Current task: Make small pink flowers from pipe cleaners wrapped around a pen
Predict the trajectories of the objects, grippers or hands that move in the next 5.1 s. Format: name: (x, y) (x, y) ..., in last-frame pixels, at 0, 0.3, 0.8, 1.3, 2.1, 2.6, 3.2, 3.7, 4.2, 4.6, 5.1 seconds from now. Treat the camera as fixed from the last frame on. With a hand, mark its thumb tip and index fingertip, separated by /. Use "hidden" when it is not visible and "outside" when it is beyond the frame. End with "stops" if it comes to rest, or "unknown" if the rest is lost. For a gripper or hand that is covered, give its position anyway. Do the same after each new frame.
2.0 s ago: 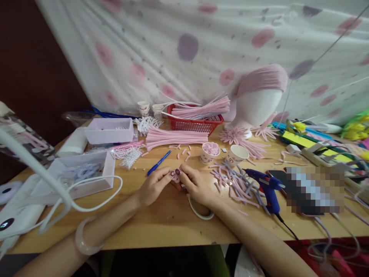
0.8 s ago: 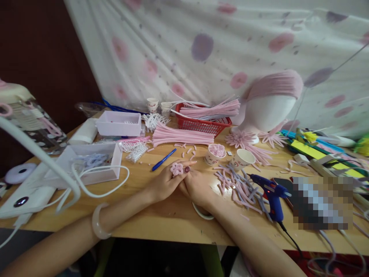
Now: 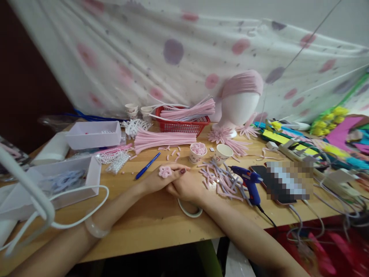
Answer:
small pink pipe-cleaner flower: (165, 172) (157, 178) (159, 180) (162, 188) (171, 164) (169, 167) (169, 167) (172, 165) (171, 165) (166, 162) (166, 166)
left hand: (186, 172)/(193, 174) (177, 170)/(185, 173) (175, 172)/(183, 168) (180, 179)/(191, 185) (171, 162)/(167, 166) (170, 163)/(167, 169) (171, 164)/(167, 169) (172, 167)/(173, 163) (170, 165)/(171, 163) (168, 162)/(168, 160) unknown
right hand: (166, 183)/(163, 182) (160, 188)/(159, 184) (165, 181)/(164, 184) (169, 186)/(163, 184) (177, 164)/(175, 167) (172, 165)/(174, 175) (172, 164)/(175, 175) (176, 160)/(177, 174) (177, 161)/(174, 174) (174, 168)/(169, 166) (176, 166)/(166, 164)

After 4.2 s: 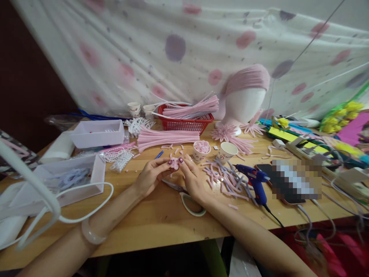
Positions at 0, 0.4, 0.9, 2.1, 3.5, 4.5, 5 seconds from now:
small pink pipe-cleaner flower: (174, 163) (169, 160) (169, 164) (170, 166) (165, 161) (152, 159) (154, 163)
white-handled scissors: (182, 192) (182, 192) (182, 192) (182, 192) (182, 194) (175, 174) (169, 175)
right hand: (180, 159)/(177, 172) (178, 166)/(172, 164) (179, 165)/(169, 162) (181, 165)/(172, 166) (200, 203)/(199, 200) (174, 185)/(181, 178) (170, 188)/(177, 178)

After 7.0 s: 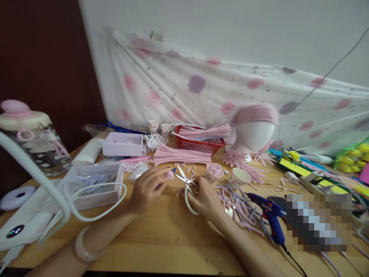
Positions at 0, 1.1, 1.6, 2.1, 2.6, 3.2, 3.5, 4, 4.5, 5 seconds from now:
small pink pipe-cleaner flower: (170, 175) (178, 194) (180, 194) (180, 192) (213, 167) hidden hidden hidden hidden hidden
white-handled scissors: (189, 185) (183, 199) stops
blue pen: (172, 171) (172, 171) (172, 171) (172, 171) (172, 171) (165, 178) (166, 176) (166, 179) (166, 178) (169, 171)
left hand: (166, 179)/(170, 182) (181, 200)/(178, 190) (181, 195)/(173, 186) (182, 196)/(179, 192) (179, 193)/(177, 191) (165, 182)/(168, 184) (163, 180)/(162, 179) (161, 182)/(162, 183) (161, 182)/(162, 184) (159, 177)/(163, 176)
right hand: (188, 190)/(193, 189) (180, 197)/(182, 205) (184, 194)/(187, 203) (187, 186)/(189, 200) (213, 168)/(216, 177) (214, 167)/(216, 171) (212, 163)/(214, 170) unknown

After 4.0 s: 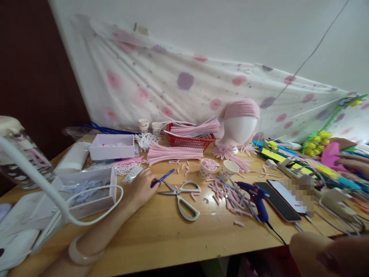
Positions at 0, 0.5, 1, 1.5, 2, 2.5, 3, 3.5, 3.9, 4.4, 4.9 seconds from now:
blue pen: (163, 178) (163, 177) (166, 170) (158, 170) (161, 169) (174, 189) (175, 189) (178, 200) (176, 207) (171, 222) (172, 220)
pink pipe cleaner: hidden hidden hidden (162, 131) (176, 124) (170, 185) (172, 182) (173, 189) (168, 196) (179, 198) (172, 206)
left hand: (158, 181)/(159, 182) (157, 181)/(158, 183) (156, 176)/(159, 175) (150, 173)/(155, 170) (157, 173)/(161, 170) (169, 190)/(172, 190) (172, 192)/(169, 190) (173, 192)/(174, 197) (171, 197)/(170, 203) (167, 206)/(166, 210) (169, 215)/(169, 211)

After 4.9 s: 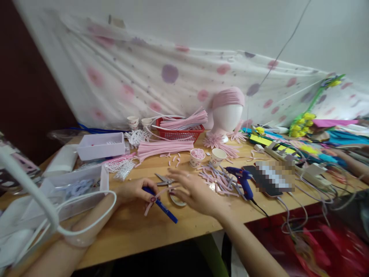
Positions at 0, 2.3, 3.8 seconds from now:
blue pen: (161, 205) (159, 172) (157, 170)
pink pipe cleaner: (161, 194) (165, 176) (161, 172)
left hand: (158, 202)/(159, 199) (158, 175)/(155, 171) (161, 172)/(155, 171)
right hand: (178, 192)/(169, 178) (162, 175)/(163, 188) (164, 181)/(157, 185)

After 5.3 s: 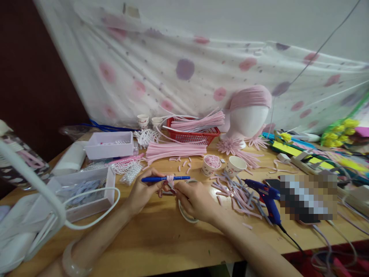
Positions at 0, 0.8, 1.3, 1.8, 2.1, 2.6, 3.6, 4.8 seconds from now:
blue pen: (165, 178) (165, 177) (169, 182) (173, 189) (174, 196) (178, 195) (182, 199) (184, 199)
pink pipe cleaner: (171, 180) (170, 179) (174, 183) (179, 189) (180, 196) (183, 195) (190, 200) (190, 198)
left hand: (171, 181)/(164, 180) (169, 180)/(162, 179) (168, 184)/(162, 181) (176, 193)/(172, 188) (177, 202)/(178, 195) (180, 201)/(177, 195) (183, 204)/(183, 209) (180, 205)/(178, 210)
right hand: (178, 192)/(177, 197) (173, 196)/(171, 200) (183, 181)/(181, 186) (188, 182)/(184, 202) (190, 189)/(187, 208) (193, 192)/(189, 203) (196, 193)/(199, 214) (197, 196)/(189, 193)

